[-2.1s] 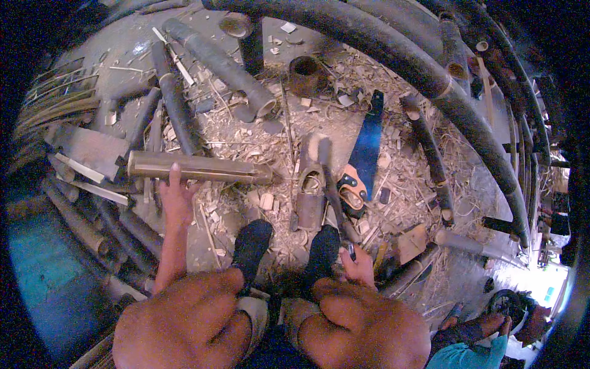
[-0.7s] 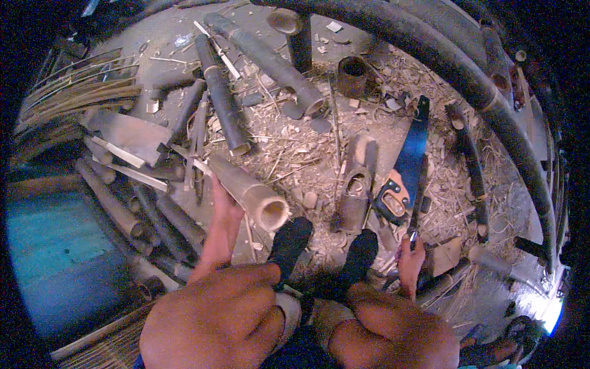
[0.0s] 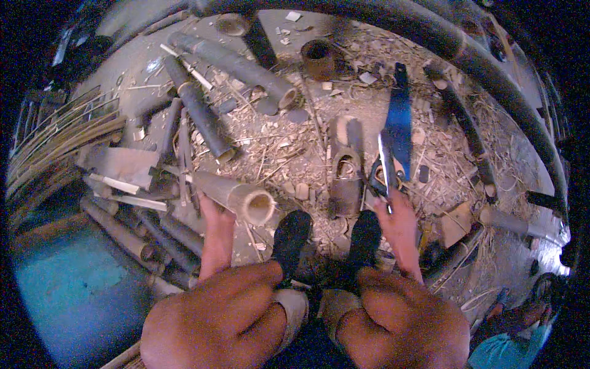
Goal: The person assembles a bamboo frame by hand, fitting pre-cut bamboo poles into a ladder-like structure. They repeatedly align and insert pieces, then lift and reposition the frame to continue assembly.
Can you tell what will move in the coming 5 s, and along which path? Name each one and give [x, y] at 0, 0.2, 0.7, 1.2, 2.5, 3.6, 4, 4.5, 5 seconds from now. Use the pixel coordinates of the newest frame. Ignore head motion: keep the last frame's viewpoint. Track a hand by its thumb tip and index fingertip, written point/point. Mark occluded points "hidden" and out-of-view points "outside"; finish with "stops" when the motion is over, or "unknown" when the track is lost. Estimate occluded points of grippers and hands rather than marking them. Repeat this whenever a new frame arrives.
slotted brown bamboo tube: [230, 195] [243, 193] [232, 191] [243, 193] [238, 198] [225, 176] [342, 173] [432, 198] [422, 199]
long steel knife: [388, 171] [390, 183] stops
dark bamboo pole with holes: [466, 127] [466, 127] [466, 127] [466, 127] [441, 118] [285, 180] [279, 182] [265, 172] [289, 179]
left hand: [291, 340]/[283, 314] [209, 235]/[224, 226] [190, 179]/[208, 168] [200, 181]/[219, 169] [224, 187]/[222, 190] [205, 168]/[233, 159] [281, 183]/[264, 161] [250, 197]/[244, 166] [278, 198]/[284, 165]
right hand: [376, 203]/[388, 188] [311, 217]/[310, 193] [301, 233]/[290, 209] [304, 221]/[302, 215] [466, 163]/[476, 153] [267, 231]/[266, 195] [347, 194]/[343, 194] [428, 214]/[411, 218] [423, 229]/[403, 229]

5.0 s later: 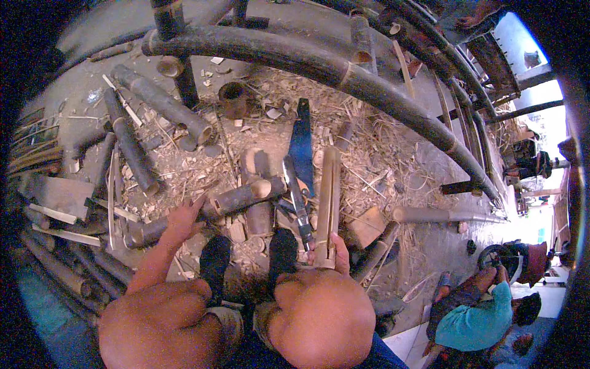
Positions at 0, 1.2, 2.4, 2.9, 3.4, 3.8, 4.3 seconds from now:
slotted brown bamboo tube: [328, 208] [118, 245] [90, 251] [95, 235] [101, 236] [115, 239] hidden
left hand: [200, 228]/[202, 196] [121, 229]/[107, 224] [110, 237]/[89, 240] [117, 227]/[98, 234] [124, 228]/[103, 230] [132, 228]/[114, 226] [140, 244]/[129, 233]
right hand: [334, 232]/[315, 237] [336, 188]/[329, 176] [341, 153]/[333, 142] unknown

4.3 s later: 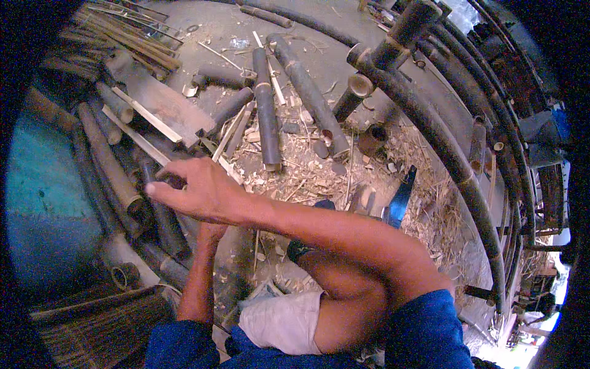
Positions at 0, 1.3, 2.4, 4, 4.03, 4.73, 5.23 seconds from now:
flat bamboo slat: [229, 134] [229, 134] [211, 133] [175, 174] [173, 176] [205, 120] [207, 114]
left hand: [235, 206]/[226, 188] [217, 180]/[215, 178] [221, 180]/[213, 177] [153, 195]/[157, 185] [149, 196]/[153, 186] [176, 142]/[178, 135] [178, 130]/[186, 126]
right hand: [150, 193]/[164, 183] [328, 224]/[326, 209] [302, 223]/[301, 213] [404, 274]/[405, 267] [404, 277]/[406, 270] [418, 286]/[418, 277] [416, 281]/[415, 273]

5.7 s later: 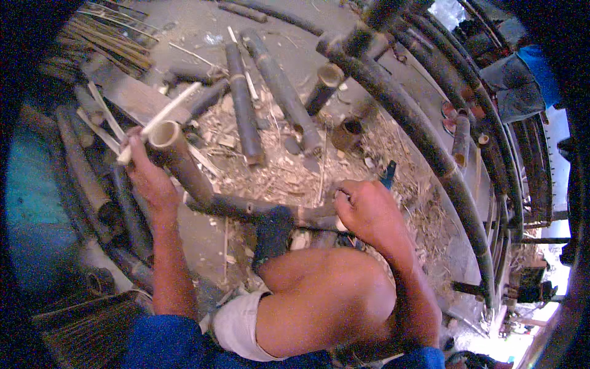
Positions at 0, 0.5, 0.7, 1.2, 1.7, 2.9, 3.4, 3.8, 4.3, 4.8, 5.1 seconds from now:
flat bamboo slat: [160, 116] [107, 144] [124, 135] [274, 159] [301, 185] [207, 165] [194, 166] [195, 171] [197, 178] [214, 206] [214, 211]
slotted brown bamboo tube: hidden hidden hidden hidden hidden hidden hidden [378, 312] [396, 310] [381, 267] [421, 261]
left hand: [132, 145]/[136, 133] [62, 213]/[75, 186] [58, 194]/[84, 175] [138, 138]/[179, 127] [294, 214]/[268, 172] [231, 165]/[233, 180] [200, 160]/[202, 152] [226, 152]/[226, 148] [223, 179]/[225, 177] [225, 195]/[231, 197] [222, 196]/[233, 207]
right hand: [344, 202]/[349, 201] [356, 216]/[365, 178] [384, 222]/[394, 174] [393, 199]/[393, 195] [399, 216]/[399, 213] [419, 229]/[422, 201] [471, 255]/[470, 236] [362, 325]/[369, 327] [373, 331]/[372, 329] [397, 311]/[411, 291] [421, 307]/[438, 291]

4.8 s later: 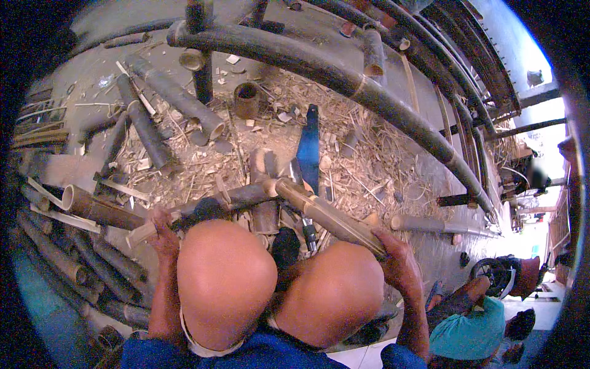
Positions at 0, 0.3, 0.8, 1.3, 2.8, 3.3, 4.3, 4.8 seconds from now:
flat bamboo slat: [150, 229] [149, 233] [158, 221] [157, 228] [168, 236] [165, 214] [130, 190] [130, 190]
slotted brown bamboo tube: [330, 218] [372, 195] [337, 219] [318, 187] [284, 161] stops
dark bamboo pole with holes: [146, 126] [146, 126] [146, 126] [146, 126] [146, 126] [146, 126] [106, 59] [137, 73]
left hand: [152, 214]/[162, 213] [148, 217]/[165, 221] [160, 206]/[168, 215] [161, 211]/[169, 215] [182, 219]/[176, 215] [177, 222]/[171, 189] [119, 58]/[122, 61] [131, 63]/[148, 54]
right hand: [366, 259]/[374, 232] [392, 245]/[406, 221] [373, 262]/[381, 235] [348, 207]/[348, 176] [276, 110]/[284, 91] [273, 129]/[280, 107] [274, 108]/[282, 97] [300, 78]/[310, 64]

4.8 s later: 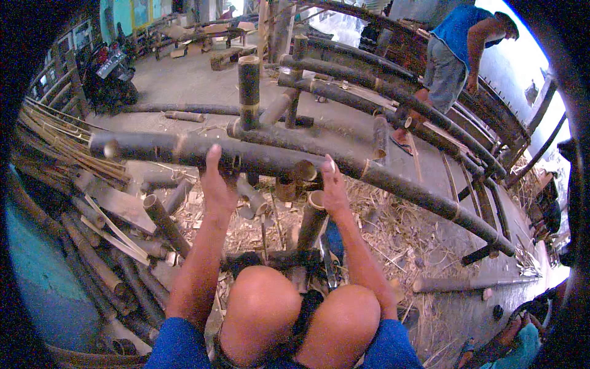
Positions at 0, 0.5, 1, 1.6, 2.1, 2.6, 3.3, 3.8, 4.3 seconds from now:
flat bamboo slat: [204, 225] [204, 225] [204, 225] [204, 225] [204, 225] [204, 225] [200, 216] [192, 206] [193, 209]
dark bamboo pole with holes: [212, 154] [244, 181] [240, 193] [223, 181] [235, 173] [235, 175] [224, 170] [223, 175] [218, 178]
left hand: [212, 147]/[220, 143] [217, 171]/[227, 169] [223, 186]/[230, 179] [242, 189]/[256, 185] [259, 188]/[270, 185] [248, 174]/[252, 171] [233, 201]/[219, 199] [223, 195]/[210, 190] [228, 196]/[215, 188]
right hand: [318, 168]/[327, 156] [348, 190]/[350, 170] [350, 194]/[348, 182] [305, 170]/[321, 179] [305, 163]/[331, 178] [301, 159]/[326, 167] [235, 176]/[248, 160] [227, 186]/[237, 164] [222, 185]/[232, 161]

